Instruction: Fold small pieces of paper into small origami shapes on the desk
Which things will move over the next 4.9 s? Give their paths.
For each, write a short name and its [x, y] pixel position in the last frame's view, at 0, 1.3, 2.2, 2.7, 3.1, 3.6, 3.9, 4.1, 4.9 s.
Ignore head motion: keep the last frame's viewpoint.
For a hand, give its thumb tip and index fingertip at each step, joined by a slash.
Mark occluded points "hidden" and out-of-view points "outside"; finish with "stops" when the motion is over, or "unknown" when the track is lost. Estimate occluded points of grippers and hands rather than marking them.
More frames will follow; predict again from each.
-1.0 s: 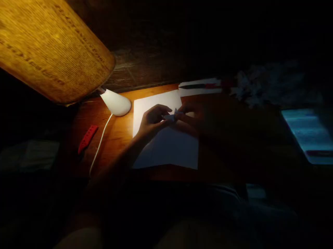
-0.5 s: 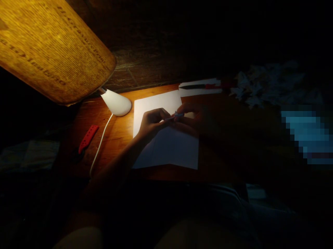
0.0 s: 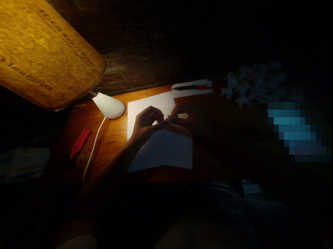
left hand: [168, 125]/[161, 118] [173, 125]/[164, 122] [173, 126]/[168, 124] [173, 126]/[165, 126] [172, 123]/[164, 126] [171, 125]/[163, 124] [171, 124]/[163, 124] [169, 120]/[161, 121] [168, 120]/[163, 121]
right hand: [164, 119]/[172, 121] [164, 118]/[169, 120] [165, 115]/[170, 121] [165, 116]/[169, 121] [167, 118]/[167, 117] [167, 118]/[168, 118] [167, 116]/[166, 115] [168, 117]/[165, 105] [168, 125]/[167, 124]

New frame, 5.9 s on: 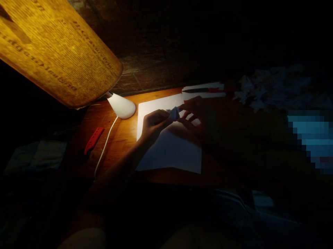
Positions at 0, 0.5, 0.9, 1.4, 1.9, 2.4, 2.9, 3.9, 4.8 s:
small folded white paper origami piece: [174, 114] [175, 114] [175, 114] [176, 115] [176, 114] [180, 116] [180, 116] [177, 114] [176, 124]
left hand: [174, 120]/[169, 120] [176, 121]/[170, 121] [175, 121]/[172, 121] [177, 123]/[173, 121] [175, 120]/[171, 119] [178, 122]/[172, 122] [178, 122]/[171, 123] [177, 121]/[172, 120] [179, 126]/[176, 120]
right hand: [177, 119]/[175, 111] [179, 119]/[175, 111] [178, 119]/[176, 111] [178, 121]/[176, 111] [177, 116]/[179, 106] [174, 121]/[182, 123] [174, 121]/[184, 124] [176, 115]/[183, 117] [174, 125]/[180, 125]

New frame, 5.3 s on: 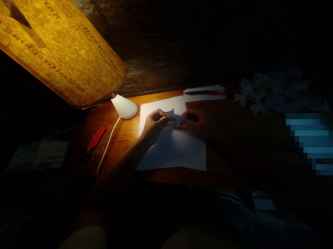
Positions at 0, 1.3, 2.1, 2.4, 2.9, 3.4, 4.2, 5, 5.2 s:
small folded white paper origami piece: [176, 119] [175, 124] [175, 127] [174, 126] [174, 126] [172, 121] [170, 119] [173, 123] [173, 123]
left hand: [172, 117]/[164, 119] [161, 127]/[177, 125] [162, 126]/[165, 124] [160, 124]/[163, 123] [159, 123]/[162, 123] [158, 122]/[161, 122] [159, 120]/[166, 113] [156, 118]/[157, 118] [161, 121]/[161, 121]
right hand: [178, 122]/[180, 121] [180, 134]/[178, 131] [182, 131]/[176, 127] [184, 136]/[176, 133] [184, 140]/[178, 135] [184, 140]/[178, 133] [180, 138]/[178, 126] unknown

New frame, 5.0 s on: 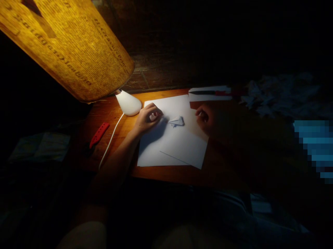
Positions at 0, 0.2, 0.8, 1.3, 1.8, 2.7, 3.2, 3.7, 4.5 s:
left hand: [160, 116]/[161, 116] [165, 119]/[165, 119] [159, 123]/[171, 126] [159, 124]/[172, 127] [162, 125]/[174, 126] [163, 124]/[175, 126] [163, 123]/[175, 124] [165, 124]/[174, 126] [166, 126]/[174, 127]

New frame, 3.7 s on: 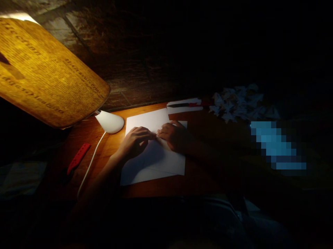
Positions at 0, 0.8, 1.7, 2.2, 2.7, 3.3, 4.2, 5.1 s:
left hand: [147, 138]/[155, 139] [147, 140]/[156, 139] [147, 141]/[159, 137] [152, 139]/[156, 138] [150, 134]/[150, 130] [158, 139]/[159, 138] [158, 139]/[159, 139] [154, 136]/[158, 136]
right hand: [165, 138]/[157, 137] [167, 138]/[157, 137] [165, 138]/[161, 139] [164, 138]/[157, 132] [160, 143]/[161, 137] [155, 140]/[162, 136] [160, 139]/[165, 138] [163, 134]/[161, 133]

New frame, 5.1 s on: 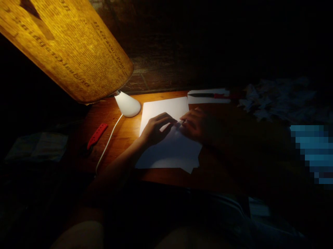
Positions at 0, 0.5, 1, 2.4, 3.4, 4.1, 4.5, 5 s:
left hand: [173, 124]/[177, 125] [173, 132]/[179, 124] [172, 125]/[173, 128] [174, 130]/[174, 132] stops
right hand: [182, 124]/[179, 122] [180, 126]/[178, 125] [181, 130]/[176, 123] [176, 131]/[186, 133] [177, 129]/[185, 132] [174, 129]/[184, 132] [176, 129]/[184, 131] [178, 129]/[184, 130]

